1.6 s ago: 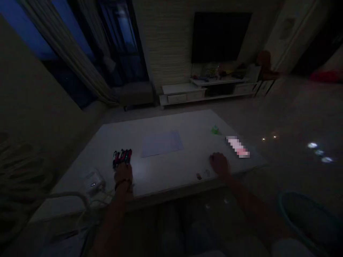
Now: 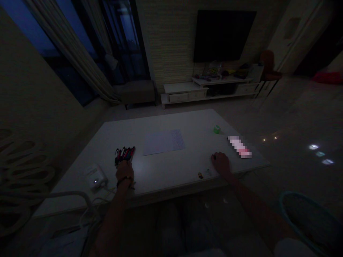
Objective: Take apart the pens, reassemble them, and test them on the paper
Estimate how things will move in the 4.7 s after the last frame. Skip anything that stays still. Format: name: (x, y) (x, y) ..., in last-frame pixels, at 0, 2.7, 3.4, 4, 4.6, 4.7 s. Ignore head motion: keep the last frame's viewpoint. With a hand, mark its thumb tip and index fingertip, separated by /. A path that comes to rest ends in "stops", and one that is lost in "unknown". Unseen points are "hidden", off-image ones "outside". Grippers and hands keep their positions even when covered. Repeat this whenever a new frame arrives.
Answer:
left hand: (129, 161)/(128, 163) (169, 167)/(169, 173) (167, 168)/(168, 168) stops
right hand: (213, 156)/(215, 158) (171, 164)/(171, 168) (173, 162)/(174, 166) stops

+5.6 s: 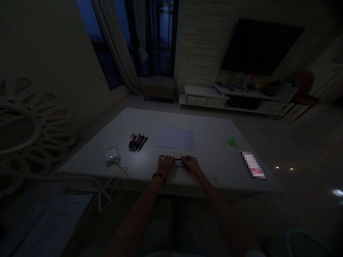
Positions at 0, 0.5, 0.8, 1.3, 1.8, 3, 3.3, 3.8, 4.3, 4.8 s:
black pen grip section: hidden hidden hidden hidden hidden (188, 158) (193, 157) (190, 153) stops
right hand: (182, 157)/(182, 161) (181, 157)/(181, 159) (181, 157)/(181, 160) (181, 157)/(182, 160) (181, 158)/(182, 160) (190, 158)/(191, 158) (195, 158)/(196, 156) (188, 158)/(188, 156) (192, 158)/(191, 158) (185, 161)/(185, 159)

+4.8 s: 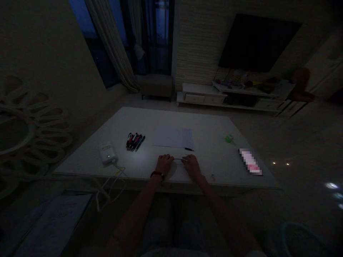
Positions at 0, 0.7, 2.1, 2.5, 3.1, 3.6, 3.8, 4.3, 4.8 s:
thin ink refill: (178, 158) (183, 156) (185, 155) (184, 155) (181, 155) (179, 157) stops
left hand: (170, 161)/(173, 161) (173, 161)/(173, 160) (165, 160)/(165, 154) (172, 159)/(174, 157) (170, 157)/(172, 157) (172, 158)/(173, 158) (171, 157)/(172, 157) (174, 160)/(175, 160) (173, 161)/(175, 160)
right hand: (183, 160)/(182, 158) (188, 157)/(187, 155) (216, 162)/(217, 163) (191, 159)/(191, 156) (185, 157)/(183, 157) (183, 158)/(181, 159) (186, 157)/(183, 157) (179, 159)/(178, 158) (184, 154)/(182, 153)

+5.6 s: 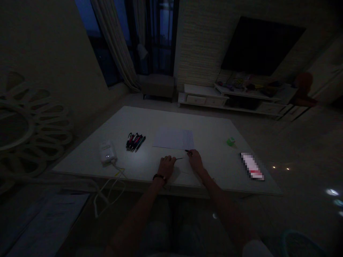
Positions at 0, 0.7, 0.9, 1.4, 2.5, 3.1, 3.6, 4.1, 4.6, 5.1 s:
black pen grip section: (189, 151) (189, 151) (189, 151) (189, 151) (188, 158) (188, 158) (185, 159) (182, 158) (183, 160) hidden
right hand: (188, 154)/(187, 153) (185, 159)/(183, 159) (186, 158)/(184, 158) (186, 159)/(183, 158) (193, 159)/(192, 158) (192, 159)/(191, 158) (189, 159)/(188, 158) (186, 158)/(185, 157) (186, 159)/(185, 159) (183, 162)/(182, 162)

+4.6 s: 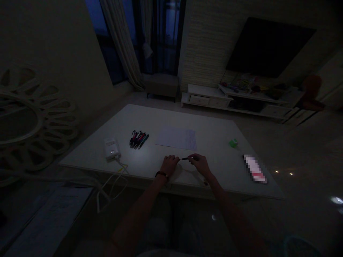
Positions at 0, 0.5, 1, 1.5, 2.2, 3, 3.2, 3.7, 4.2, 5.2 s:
red pen: (178, 159) (180, 160) (180, 160) (180, 160) (181, 162) (181, 163) (189, 152) (205, 133) (198, 130) (197, 133)
left hand: (178, 162)/(178, 161) (179, 161)/(178, 161) (179, 162)/(179, 161) (179, 163)/(180, 160) (180, 164)/(180, 162) (180, 165)/(182, 162) (177, 159)/(178, 152) (171, 151)/(171, 145) stops
right hand: (189, 158)/(188, 158) (186, 160)/(185, 160) (184, 157)/(185, 165) (184, 160)/(186, 166) (183, 161)/(185, 165) (182, 167)/(181, 168) (189, 160)/(187, 161) (210, 130)/(203, 139) (205, 125)/(201, 133) (191, 131)/(189, 135)

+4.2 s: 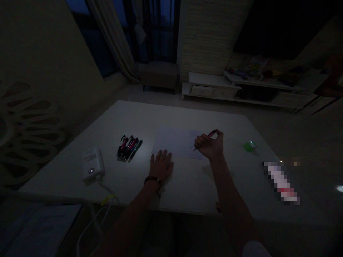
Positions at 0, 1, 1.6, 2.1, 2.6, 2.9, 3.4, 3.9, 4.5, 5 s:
red pen: (207, 138) (205, 138) (203, 145) (203, 144) (204, 140) (204, 138) (233, 145) (236, 149) stops
right hand: (218, 129)/(211, 141) (196, 135)/(193, 139) (194, 145)/(194, 148) (194, 145)/(194, 148) (197, 140)/(207, 134) (197, 139)/(205, 132) (232, 149)/(233, 145) (234, 159)/(238, 154) (238, 169)/(239, 164) (238, 169)/(238, 165)

